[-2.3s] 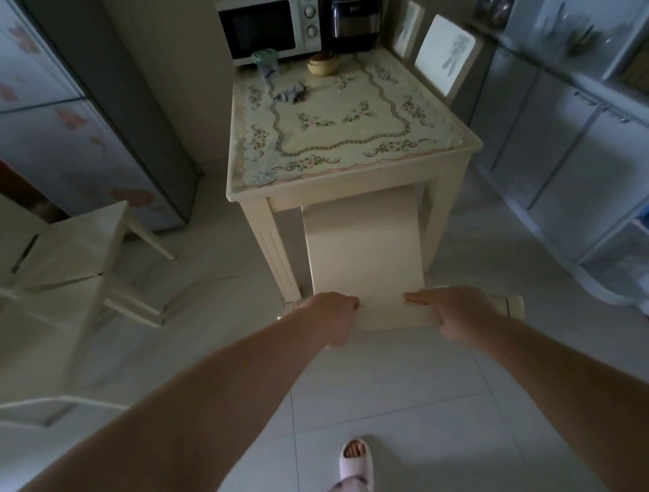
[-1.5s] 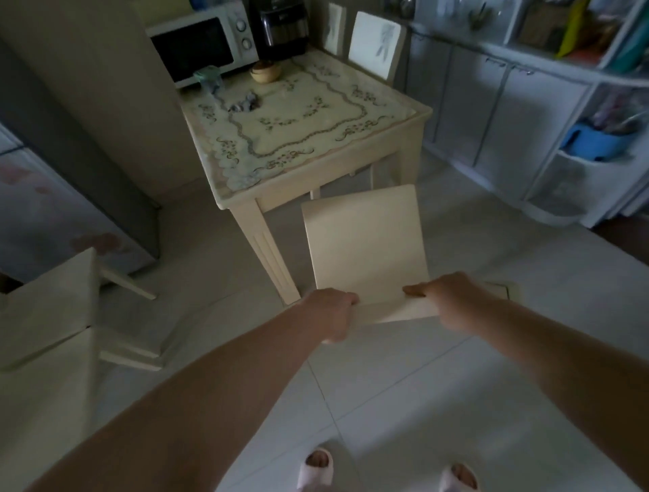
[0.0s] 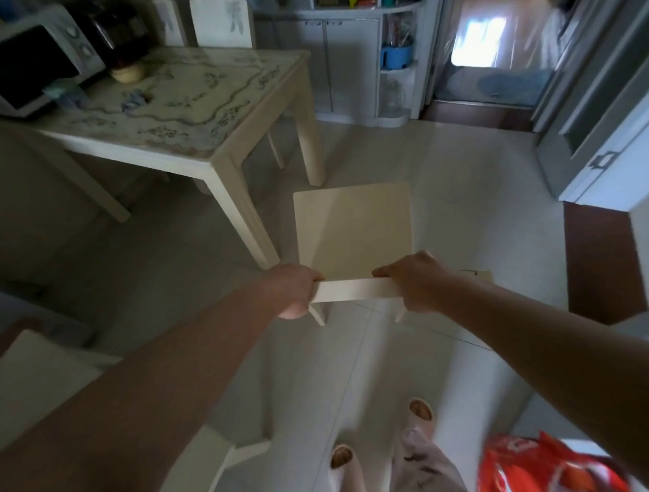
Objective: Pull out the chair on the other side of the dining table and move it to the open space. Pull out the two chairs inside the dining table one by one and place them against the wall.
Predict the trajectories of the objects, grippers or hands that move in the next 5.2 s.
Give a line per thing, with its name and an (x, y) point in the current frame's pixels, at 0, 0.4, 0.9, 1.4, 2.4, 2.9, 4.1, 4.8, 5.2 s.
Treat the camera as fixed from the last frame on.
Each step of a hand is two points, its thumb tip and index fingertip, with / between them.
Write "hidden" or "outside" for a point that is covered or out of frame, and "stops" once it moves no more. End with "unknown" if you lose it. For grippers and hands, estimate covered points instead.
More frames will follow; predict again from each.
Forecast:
cream wooden dining chair: (355, 249) (345, 288) (373, 335) outside outside hidden outside stops
left hand: (299, 295)/(327, 275) (290, 335)/(320, 320) (294, 396)/(327, 362) outside outside unknown
right hand: (401, 286)/(368, 268) (408, 325)/(376, 299) (461, 390)/(432, 375) outside outside unknown

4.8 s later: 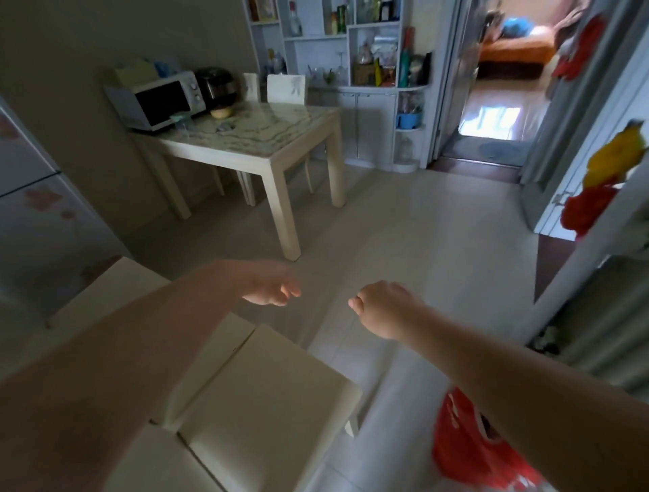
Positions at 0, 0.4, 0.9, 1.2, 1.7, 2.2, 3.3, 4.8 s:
left hand: (284, 298)/(297, 291) (332, 232)/(341, 234) (367, 132)/(371, 136) (396, 106)/(397, 106) (402, 93)/(402, 94) (376, 78)/(376, 78) (315, 57)/(314, 59) (255, 78)/(251, 81)
right hand: (350, 292)/(360, 298) (390, 226)/(395, 232) (396, 132)/(395, 141) (415, 102)/(413, 109) (419, 88)/(415, 93) (388, 75)/(385, 78) (318, 60)/(320, 63) (243, 70)/(239, 71)

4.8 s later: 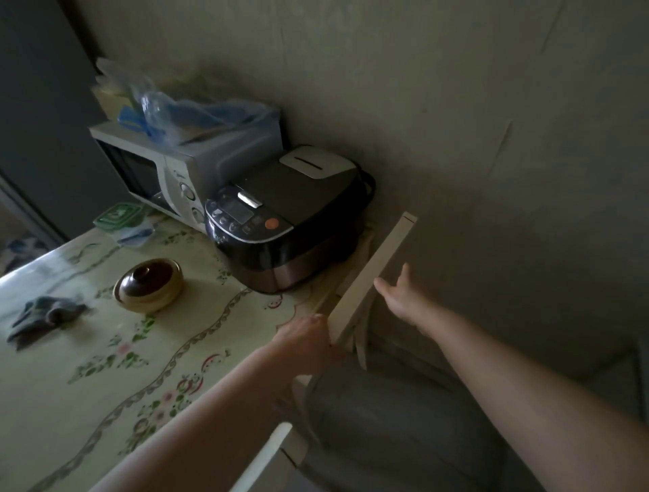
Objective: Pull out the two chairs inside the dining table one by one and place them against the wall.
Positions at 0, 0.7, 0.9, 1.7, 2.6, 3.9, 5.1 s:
cream chair with flower-print backrest: (360, 294) (359, 297) (360, 302) (396, 353) (481, 417) (527, 465) (508, 485)
left hand: (346, 347)/(328, 329) (349, 343)/(345, 289) (350, 353)/(354, 296) (455, 414)/(434, 339) outside/(606, 423) outside (483, 471)/(485, 461)
right hand: (377, 277)/(405, 261) (357, 261)/(368, 269) (363, 267)/(374, 272) (442, 308)/(452, 307) (593, 379)/(628, 329) outside (541, 413)/(516, 382)

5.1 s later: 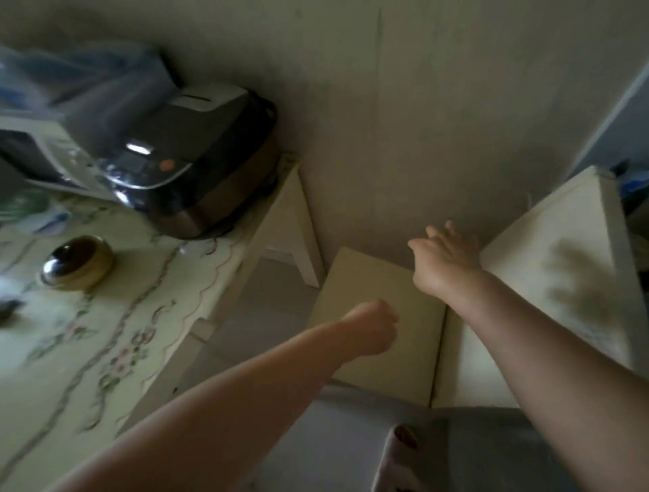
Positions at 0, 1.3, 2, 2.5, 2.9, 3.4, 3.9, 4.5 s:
cream chair with flower-print backrest: (174, 370) (129, 480) (122, 471) outside outside outside outside outside
left hand: (387, 320)/(393, 316) outside outside outside outside outside outside outside
right hand: (426, 264)/(411, 248) (89, 462)/(121, 430) (112, 451)/(139, 403) (160, 470)/(183, 418) outside outside outside outside

